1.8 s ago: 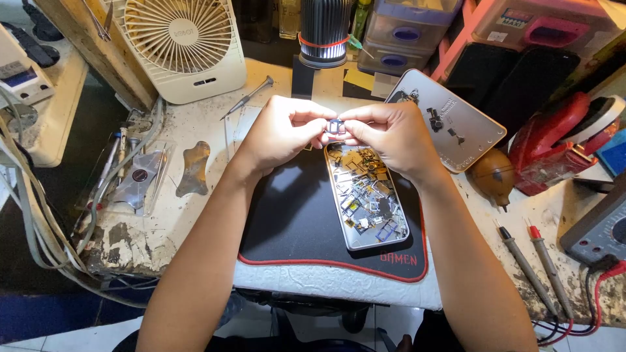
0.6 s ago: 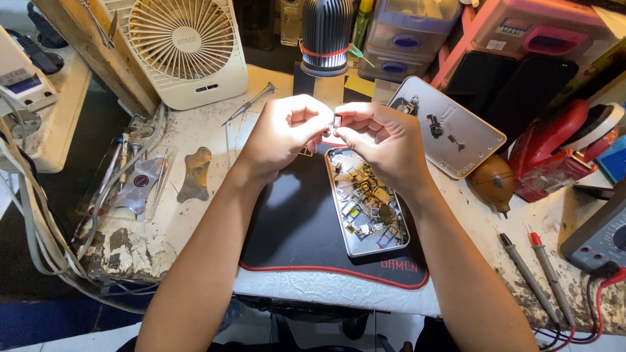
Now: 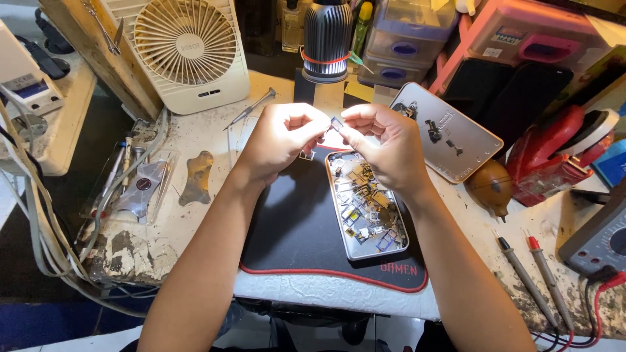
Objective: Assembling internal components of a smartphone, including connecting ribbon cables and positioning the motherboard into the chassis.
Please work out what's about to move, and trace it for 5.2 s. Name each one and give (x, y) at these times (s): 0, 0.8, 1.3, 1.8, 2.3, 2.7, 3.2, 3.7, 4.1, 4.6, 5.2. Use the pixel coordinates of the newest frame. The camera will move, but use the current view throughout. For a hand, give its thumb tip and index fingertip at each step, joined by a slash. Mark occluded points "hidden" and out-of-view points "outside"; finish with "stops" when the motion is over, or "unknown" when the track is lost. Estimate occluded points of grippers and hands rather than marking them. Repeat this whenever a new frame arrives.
dark blue SIM tray: (335, 123) (339, 124) (334, 124) (341, 127) (339, 127) (340, 129) (333, 140) (293, 175) (294, 186) (297, 188) (287, 202)
left hand: (329, 123)/(332, 131) (331, 129)/(334, 140) (329, 124)/(330, 138) (329, 125)/(336, 135) (328, 128)/(334, 137) (328, 128)/(335, 135) (326, 135)/(340, 135) (292, 173)/(298, 172) (295, 183)/(301, 187) (298, 190)/(301, 191) (309, 152)/(312, 161)
right hand: (343, 134)/(343, 115) (350, 123)/(347, 115) (344, 134)/(337, 118) (347, 126)/(341, 136) (354, 121)/(340, 132) (352, 123)/(340, 131) (343, 135)/(341, 135) (359, 148)/(351, 146) (358, 184)/(350, 183) (368, 177)/(366, 178) (353, 206)/(362, 196)

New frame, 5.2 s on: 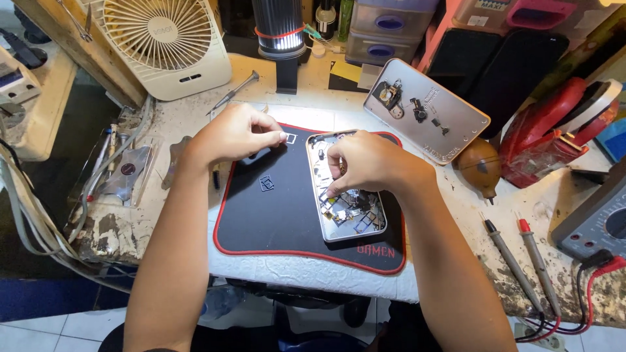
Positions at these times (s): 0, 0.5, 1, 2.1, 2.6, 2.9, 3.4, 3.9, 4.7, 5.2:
left hand: (282, 135)/(286, 144) (277, 122)/(283, 134) (280, 122)/(284, 135) (282, 127)/(288, 134) (285, 127)/(291, 134) (281, 116)/(283, 123) (284, 114)/(289, 121) (287, 116)/(295, 124) stops
right hand: (327, 188)/(337, 179) (355, 173)/(367, 168) (346, 166)/(360, 162) (349, 187)/(360, 187) (338, 163)/(345, 168) (333, 174)/(336, 173) (351, 207)/(351, 197) (348, 217)/(341, 202) (366, 219)/(350, 206) (371, 214)/(361, 208)

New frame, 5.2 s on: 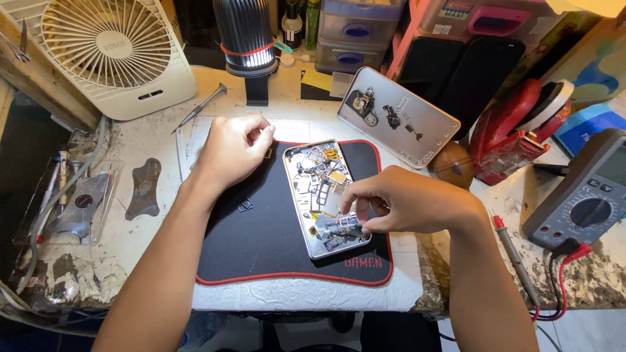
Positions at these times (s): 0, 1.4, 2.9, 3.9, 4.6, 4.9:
left hand: (264, 130)/(272, 137) (266, 130)/(272, 135) (245, 121)/(249, 128) (326, 175)/(327, 172) (322, 169)/(327, 182) (325, 174)/(329, 168)
right hand: (362, 226)/(351, 220) (366, 200)/(335, 208) (353, 207)/(353, 214) (331, 180)/(320, 171) (336, 167)/(328, 170) (336, 169)/(333, 181)

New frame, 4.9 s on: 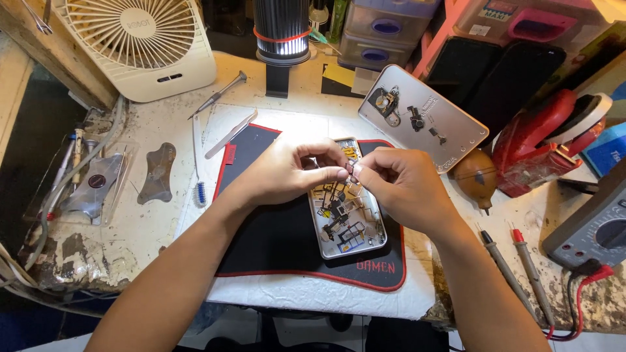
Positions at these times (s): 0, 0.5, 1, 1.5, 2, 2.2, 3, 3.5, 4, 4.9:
left hand: (346, 173)/(350, 167) (343, 166)/(346, 173) (316, 157)/(318, 154) (315, 155)/(318, 153) (314, 150)/(315, 149) (314, 149)/(314, 149) (312, 147)/(312, 150) (312, 146)/(311, 147) (310, 145)/(309, 147) (295, 129)/(300, 132)
right hand: (358, 169)/(354, 181) (360, 167)/(352, 182) (379, 165)/(379, 176) (380, 203)/(370, 204) (363, 213)/(362, 202) (360, 211)/(362, 199) (363, 230)/(344, 224) (368, 216)/(352, 215) (356, 221)/(333, 206) (341, 218)/(323, 208)

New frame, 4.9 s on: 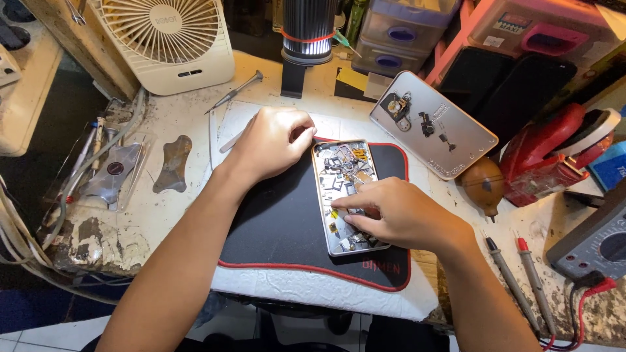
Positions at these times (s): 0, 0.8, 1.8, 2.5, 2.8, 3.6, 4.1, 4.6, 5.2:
right hand: (350, 216)/(333, 205) (362, 197)/(346, 196) (354, 204)/(348, 205) (339, 204)/(345, 206) (340, 202)/(348, 206) (352, 196)/(353, 210) (350, 190)/(340, 188) (368, 176)/(361, 180) (366, 174)/(362, 181)

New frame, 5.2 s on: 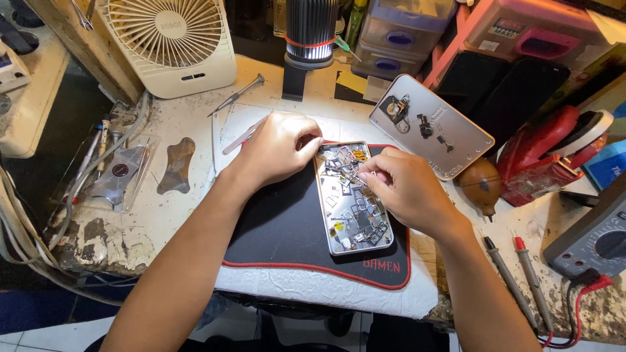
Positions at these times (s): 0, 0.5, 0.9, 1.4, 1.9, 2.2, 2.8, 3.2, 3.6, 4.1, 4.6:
small grey SIM tray: hidden hidden hidden hidden hidden hidden hidden hidden hidden (329, 156) (341, 149)
left hand: (318, 138)/(320, 139) (314, 136)/(316, 138) (314, 137)/(317, 138) (338, 173)/(343, 171) (318, 143)/(325, 144) (318, 149)/(323, 145) (320, 147)/(323, 145) (324, 178)/(329, 178) (309, 140)/(317, 136) (321, 159)/(322, 155) (332, 153)/(337, 152)
right hand: (367, 175)/(363, 181) (364, 180)/(351, 179) (353, 180)/(345, 177) (352, 170)/(347, 169) (370, 168)/(352, 160) (372, 178)/(350, 184) (375, 185)/(343, 182) (376, 170)/(358, 163) (350, 164)/(346, 158) (340, 163)/(335, 157) (344, 158)/(343, 140)

